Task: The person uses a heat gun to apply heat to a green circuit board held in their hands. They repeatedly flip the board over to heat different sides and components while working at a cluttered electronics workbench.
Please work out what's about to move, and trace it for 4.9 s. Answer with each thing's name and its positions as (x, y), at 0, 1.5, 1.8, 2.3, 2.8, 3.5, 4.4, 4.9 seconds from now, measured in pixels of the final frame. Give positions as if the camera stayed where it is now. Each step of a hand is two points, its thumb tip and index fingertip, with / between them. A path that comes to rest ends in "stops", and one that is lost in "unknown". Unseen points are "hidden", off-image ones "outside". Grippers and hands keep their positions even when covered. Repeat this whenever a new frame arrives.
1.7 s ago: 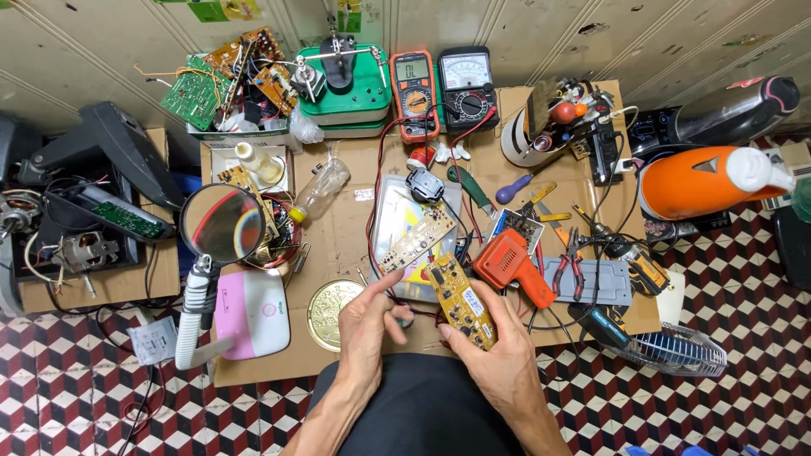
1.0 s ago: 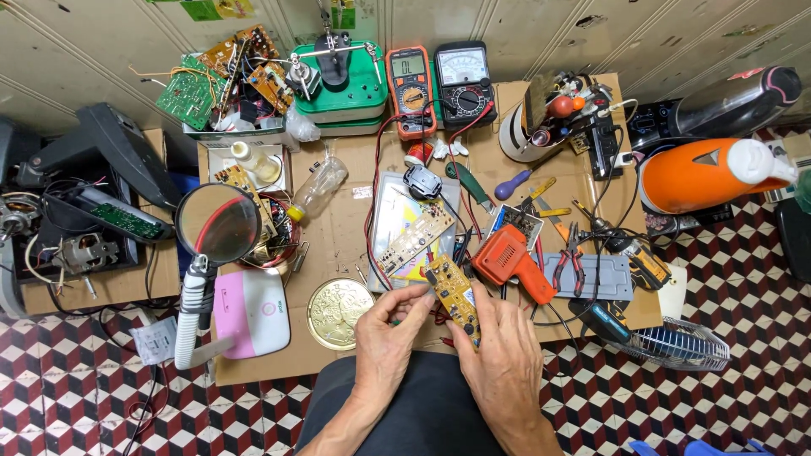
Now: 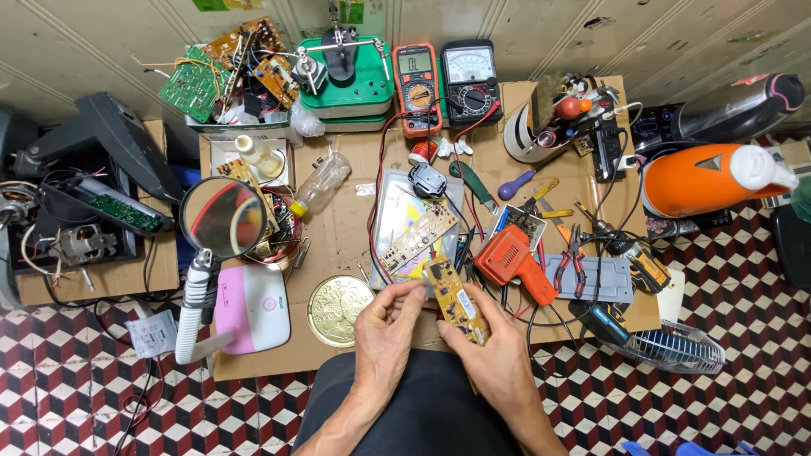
long green and tan circuit board with red capacitor: (457, 303) (459, 342) (459, 347) (456, 350) (465, 350) (433, 339) stops
left hand: (420, 296)/(424, 286) (426, 292)/(430, 294) (428, 286)/(432, 294) (434, 289)/(433, 290) (446, 300)/(447, 297) (431, 280)/(437, 282) (436, 286)/(437, 292) (438, 283)/(435, 289)
right hand: (445, 325)/(470, 285) (454, 325)/(438, 316) (459, 322)/(435, 341) (449, 320)/(434, 319) (456, 309)/(447, 294) (444, 298)/(429, 284) (454, 301)/(425, 294) (455, 300)/(425, 296)

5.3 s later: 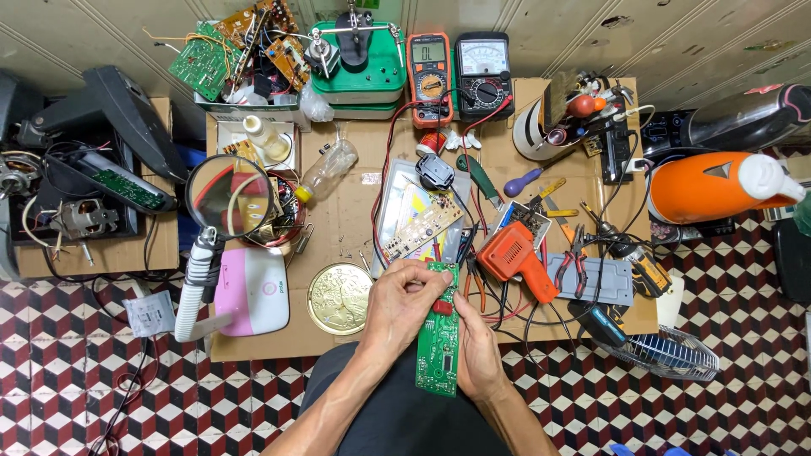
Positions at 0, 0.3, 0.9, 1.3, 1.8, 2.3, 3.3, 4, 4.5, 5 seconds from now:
orange soldering heat gun: (513, 256) (513, 256) (513, 256) (513, 256) (513, 256) (515, 256) (559, 377) (543, 370) (533, 366) (546, 354)
right hand: (460, 296)/(431, 288) (459, 304)/(435, 297) (454, 303)/(430, 291) (458, 306)/(434, 291) (489, 296)/(480, 281) (523, 282)/(541, 247) (530, 386)/(543, 351) (519, 391)/(522, 374) (515, 393)/(519, 374) (506, 369)/(506, 337)

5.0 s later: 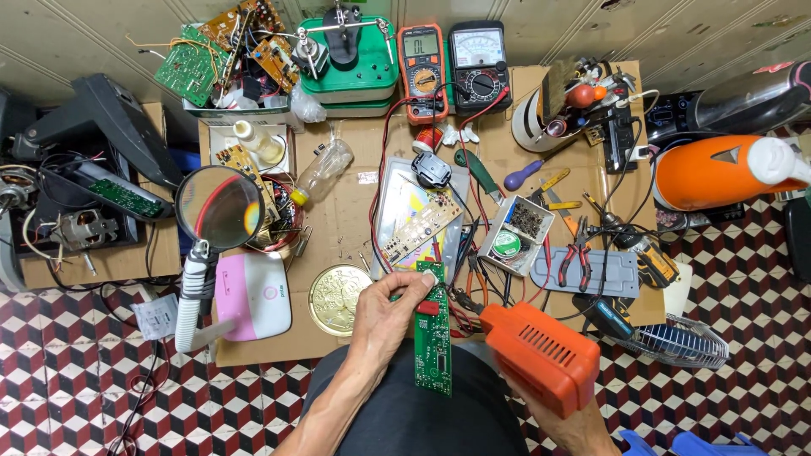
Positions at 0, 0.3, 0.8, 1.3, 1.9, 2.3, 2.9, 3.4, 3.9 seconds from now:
orange soldering heat gun: (542, 355) (546, 351) (544, 351) (544, 352) (540, 358) (524, 377) (538, 346) (507, 308) (509, 307)
right hand: (504, 369)/(503, 337) (504, 367)/(507, 336) (502, 367)/(507, 334) (503, 369)/(507, 333) (496, 372)/(503, 335) (500, 373)/(491, 346) (484, 338)/(504, 318) (449, 315)/(453, 310) (450, 312)/(452, 313)

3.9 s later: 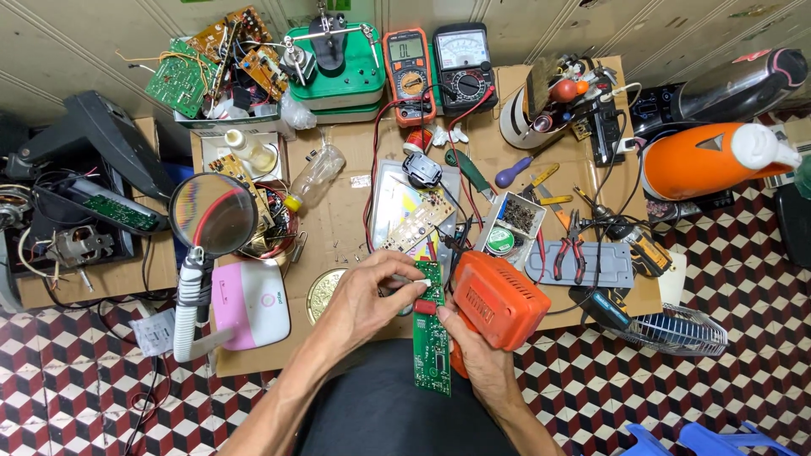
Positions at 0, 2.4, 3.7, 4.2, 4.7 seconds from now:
orange soldering heat gun: (499, 303) (530, 375) (566, 367) (524, 239) (520, 241)
right hand: (443, 312)/(445, 312) (487, 437)/(488, 409) (510, 346)/(519, 321) (531, 260)/(552, 239) (449, 315)/(425, 295)

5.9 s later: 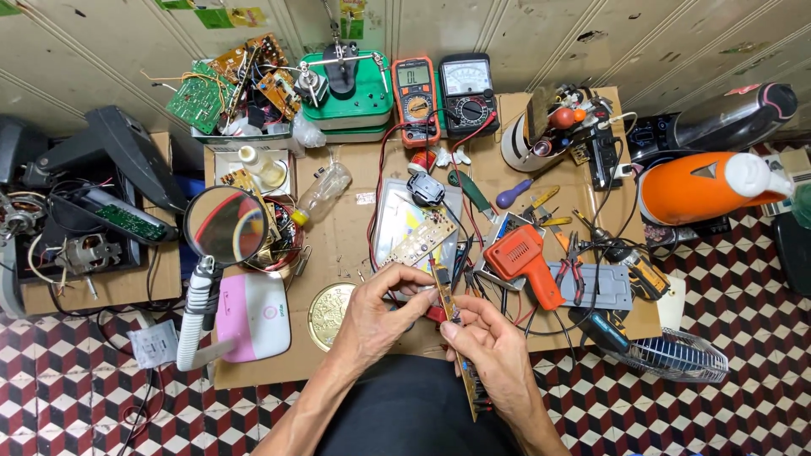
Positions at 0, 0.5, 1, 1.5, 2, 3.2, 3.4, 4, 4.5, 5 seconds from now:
long green and tan circuit board with red capacitor: (457, 339) (456, 340) (468, 345) (469, 347) (468, 350) (465, 341) (465, 342) (471, 350) (469, 351) (462, 352)
left hand: (431, 296)/(431, 284) (430, 298)/(427, 288) (439, 298)/(434, 283) (440, 291)/(443, 279) (437, 301)/(442, 282) (436, 299)/(438, 299) (440, 299)/(443, 302) (443, 305)/(446, 300) (453, 305)/(457, 299) (451, 305)/(457, 300)
right hand: (448, 329)/(451, 305) (446, 328)/(452, 302) (464, 323)/(454, 307) (480, 315)/(442, 330) (478, 317)/(444, 327) (459, 331)/(457, 299) (452, 321)/(458, 286) (457, 323)/(462, 290) (474, 309)/(452, 293) (476, 304)/(443, 296)

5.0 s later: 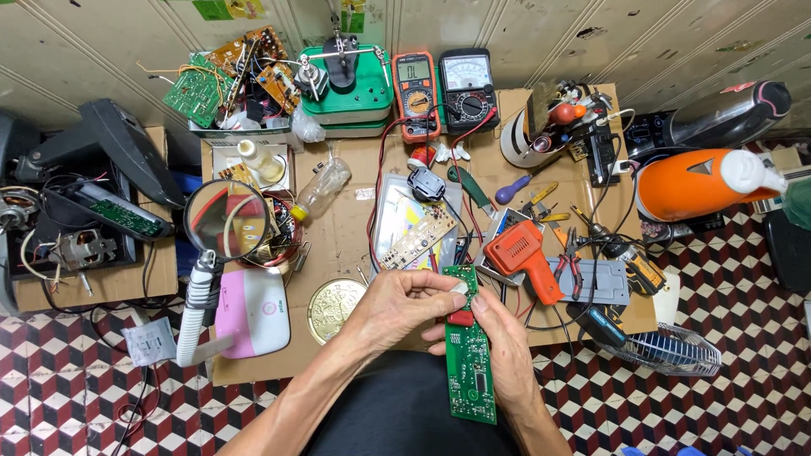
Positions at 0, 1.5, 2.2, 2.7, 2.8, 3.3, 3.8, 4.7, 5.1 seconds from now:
long green and tan circuit board with red capacitor: (468, 346) (471, 345) (476, 330) (431, 351) (429, 349) (435, 346) (441, 350) (441, 356) (439, 357)
left hand: (456, 298)/(461, 294) (438, 295)/(443, 292) (439, 298)/(441, 291) (426, 297)/(426, 295) (421, 300)/(421, 298) (426, 298)/(425, 297) (432, 310)/(437, 303) (436, 315)/(433, 307) (437, 316)/(432, 315)
right hand: (481, 297)/(447, 290) (456, 317)/(459, 284) (451, 321)/(474, 282) (442, 327)/(449, 293) (486, 305)/(482, 288) (478, 283)/(483, 266) (436, 327)/(438, 271) (439, 333)/(441, 280) (437, 334)/(437, 281)

